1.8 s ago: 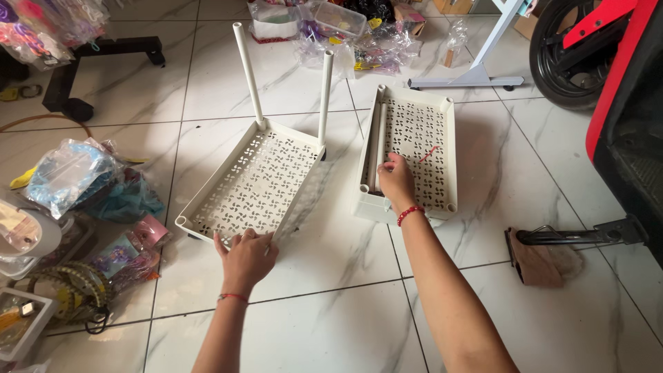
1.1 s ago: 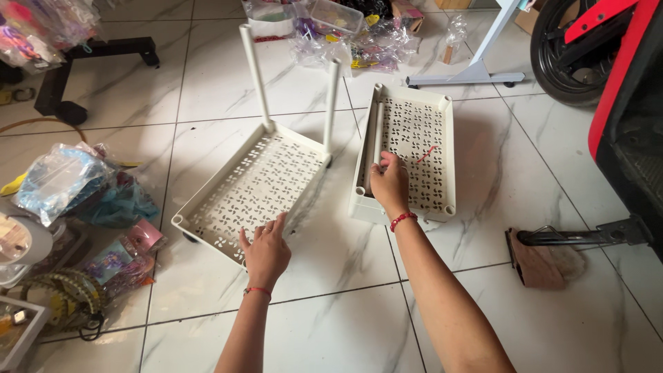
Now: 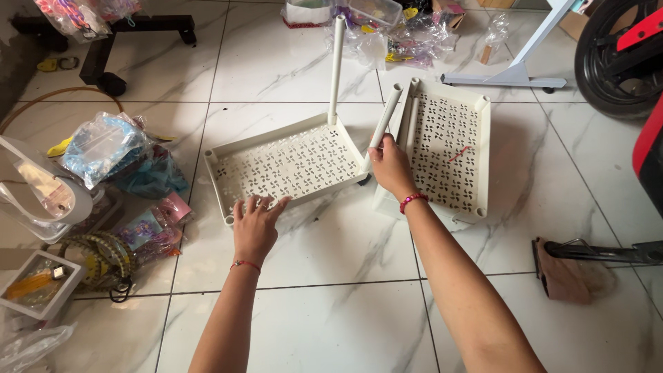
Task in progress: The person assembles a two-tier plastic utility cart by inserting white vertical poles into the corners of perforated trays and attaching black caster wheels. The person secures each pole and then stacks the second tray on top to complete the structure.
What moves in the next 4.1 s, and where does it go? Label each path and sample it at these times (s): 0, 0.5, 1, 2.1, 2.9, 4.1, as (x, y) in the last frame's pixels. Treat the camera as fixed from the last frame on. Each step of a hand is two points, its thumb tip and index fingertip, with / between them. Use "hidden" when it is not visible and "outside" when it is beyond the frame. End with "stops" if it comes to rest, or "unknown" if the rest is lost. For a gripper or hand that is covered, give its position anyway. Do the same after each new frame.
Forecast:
white perforated tray with caster wheels: (287, 166) (282, 158) (267, 161) (294, 154) (286, 155) (283, 156)
white plastic pole: (381, 126) (368, 136) (331, 163) (307, 184) (290, 184) (290, 190)
left hand: (263, 216)/(287, 197) (256, 200)/(263, 182) (285, 203)/(257, 185) (291, 202)/(267, 183) (281, 209)/(256, 180) (284, 211)/(283, 198)
right hand: (370, 149)/(374, 138) (354, 157)/(366, 154) (319, 184)/(324, 181) (292, 197)/(296, 210) (276, 199)/(279, 216) (281, 192)/(277, 210)

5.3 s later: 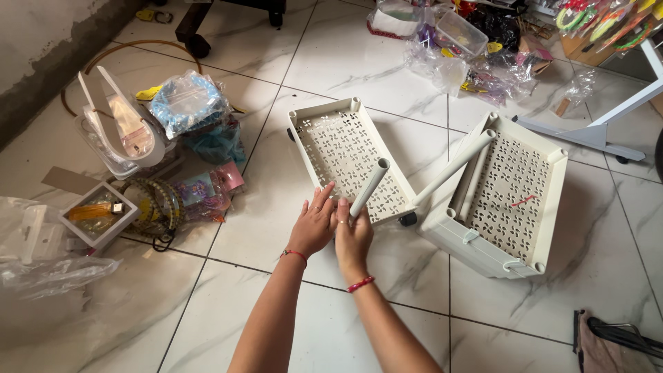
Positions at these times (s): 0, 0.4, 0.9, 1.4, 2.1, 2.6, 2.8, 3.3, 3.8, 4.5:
white perforated tray with caster wheels: (350, 161) (349, 160) (346, 162) (346, 161) (345, 161) (346, 161) (345, 163) (337, 167) stops
white plastic pole: (365, 195) (366, 197) (369, 190) (364, 191) (375, 193) (370, 174) (366, 178) (377, 184) (414, 188) (509, 178)
left hand: (336, 211)/(335, 206) (333, 212)/(332, 206) (333, 216)/(332, 209) (333, 215)/(331, 208) (331, 215)/(331, 209) (330, 216)/(332, 210) (329, 216)/(329, 210) (313, 213)/(319, 202) (355, 226)/(359, 217) (372, 239)/(380, 217)
right hand: (343, 201)/(341, 205) (345, 194)/(335, 208) (339, 208)/(355, 223) (338, 197)/(341, 215) (345, 201)/(352, 219) (343, 194)/(361, 211) (343, 199)/(354, 215) (356, 201)/(364, 224) (392, 201)/(392, 225) (481, 189)/(471, 203)

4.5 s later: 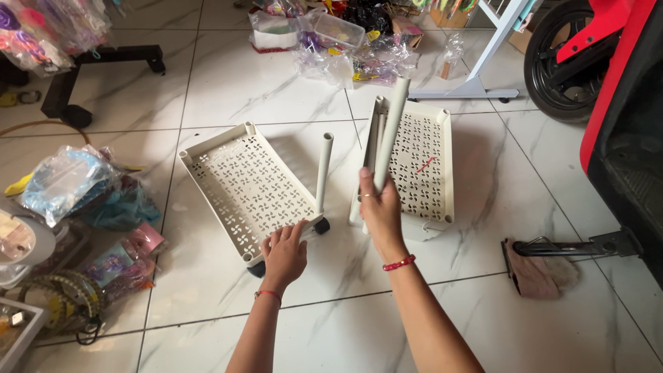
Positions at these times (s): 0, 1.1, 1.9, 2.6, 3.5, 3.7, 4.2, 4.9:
white perforated tray with caster wheels: (251, 192) (261, 189) (259, 191) (253, 193) (265, 188) (264, 184) stops
white plastic pole: (323, 173) (323, 173) (323, 173) (316, 194) (289, 215) (283, 214) stops
left hand: (304, 246)/(304, 222) (305, 249)/(309, 226) (285, 247)/(301, 231) (274, 257)/(295, 240) (251, 247)/(259, 232) (262, 241)/(258, 225) stops
right hand: (364, 171)/(363, 186) (388, 177)/(397, 166) (378, 176)/(370, 163) (301, 208)/(301, 210) (275, 223)/(280, 242) (271, 222)/(271, 235) (269, 225)/(274, 241) (267, 235)/(284, 242)

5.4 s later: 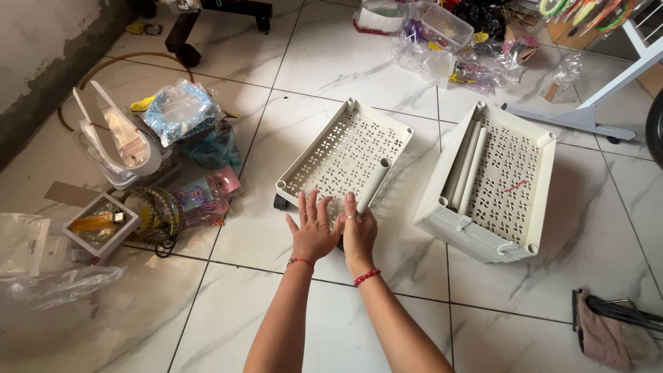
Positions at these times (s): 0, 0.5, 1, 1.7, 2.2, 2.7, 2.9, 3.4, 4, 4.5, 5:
left hand: (341, 220)/(329, 200) (338, 221)/(326, 199) (339, 220)/(328, 199) (333, 212)/(327, 199) (332, 217)/(327, 199) (332, 217)/(327, 199) (331, 216)/(327, 197) (330, 218)/(327, 199) (329, 214)/(327, 198) (339, 230)/(340, 217) (343, 238)/(346, 213)
right hand: (351, 196)/(342, 211) (343, 200)/(351, 221) (342, 217)/(363, 223) (351, 197)/(344, 201) (345, 208)/(344, 220) (343, 215)/(357, 225) (343, 215)/(359, 221) (341, 219)/(358, 226) (341, 203)/(343, 209) (347, 196)/(338, 203) (340, 204)/(345, 220)

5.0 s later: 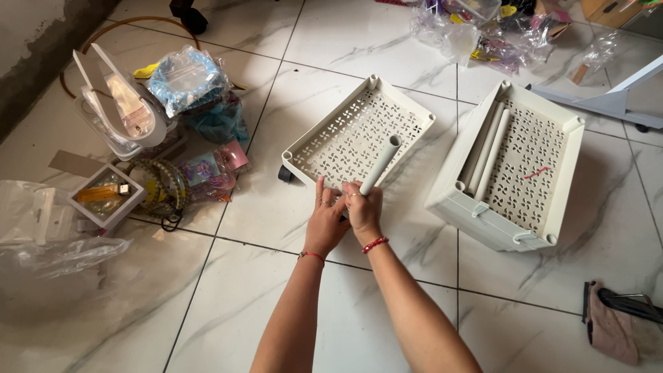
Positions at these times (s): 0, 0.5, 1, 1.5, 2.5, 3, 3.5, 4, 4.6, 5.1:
white plastic pole: (374, 173) (377, 173) (376, 172) (387, 183) (384, 164) (404, 185) (392, 161) (384, 152) (385, 161) (428, 159)
left hand: (349, 220)/(353, 195) (356, 217)/(354, 197) (348, 211)/(353, 194) (350, 214)/(353, 200) (357, 214)/(350, 200) (354, 219)/(348, 207) (353, 217)/(346, 207) (353, 218)/(347, 205) (355, 222)/(351, 209) (362, 222)/(355, 213)
right hand: (348, 185)/(352, 202) (347, 188)/(357, 205) (356, 177)/(349, 181) (352, 186)/(356, 202) (348, 186)/(360, 198) (362, 186)/(367, 203) (355, 180)/(366, 195) (352, 177)/(364, 191) (372, 181)/(369, 195) (418, 179)/(414, 184)

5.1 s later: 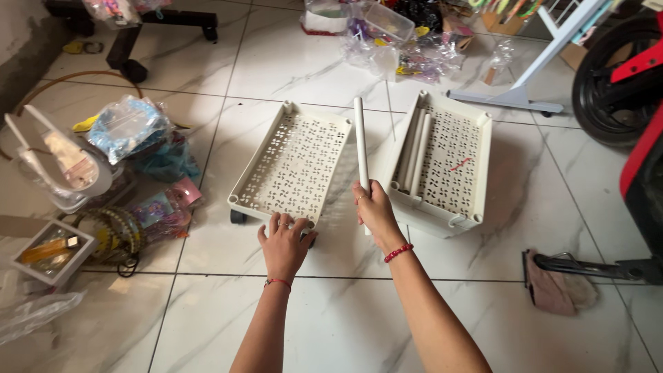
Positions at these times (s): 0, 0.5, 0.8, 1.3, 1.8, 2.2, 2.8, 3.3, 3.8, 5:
white perforated tray with caster wheels: (294, 166) (300, 167) (302, 171) (304, 170) (303, 171) (311, 168) (301, 165) (305, 151) (290, 154) (274, 162)
white plastic pole: (363, 166) (406, 153) (431, 161) stops
left hand: (314, 233)/(306, 226) (327, 235)/(319, 230) (330, 238)/(320, 231) (333, 236)/(322, 229) (334, 234)/(327, 224) (329, 229)/(325, 219) (255, 208)/(247, 206) (272, 216)/(270, 218) (284, 183)/(300, 185) (270, 181)/(283, 184)
right hand: (355, 185)/(354, 190) (398, 172)/(396, 176) (425, 170)/(423, 180) (423, 173)/(427, 177) (423, 175)/(430, 169) (355, 204)/(359, 191) (330, 210)/(325, 208) (333, 184)/(345, 176) (304, 201)/(321, 178) (306, 215)/(310, 216)

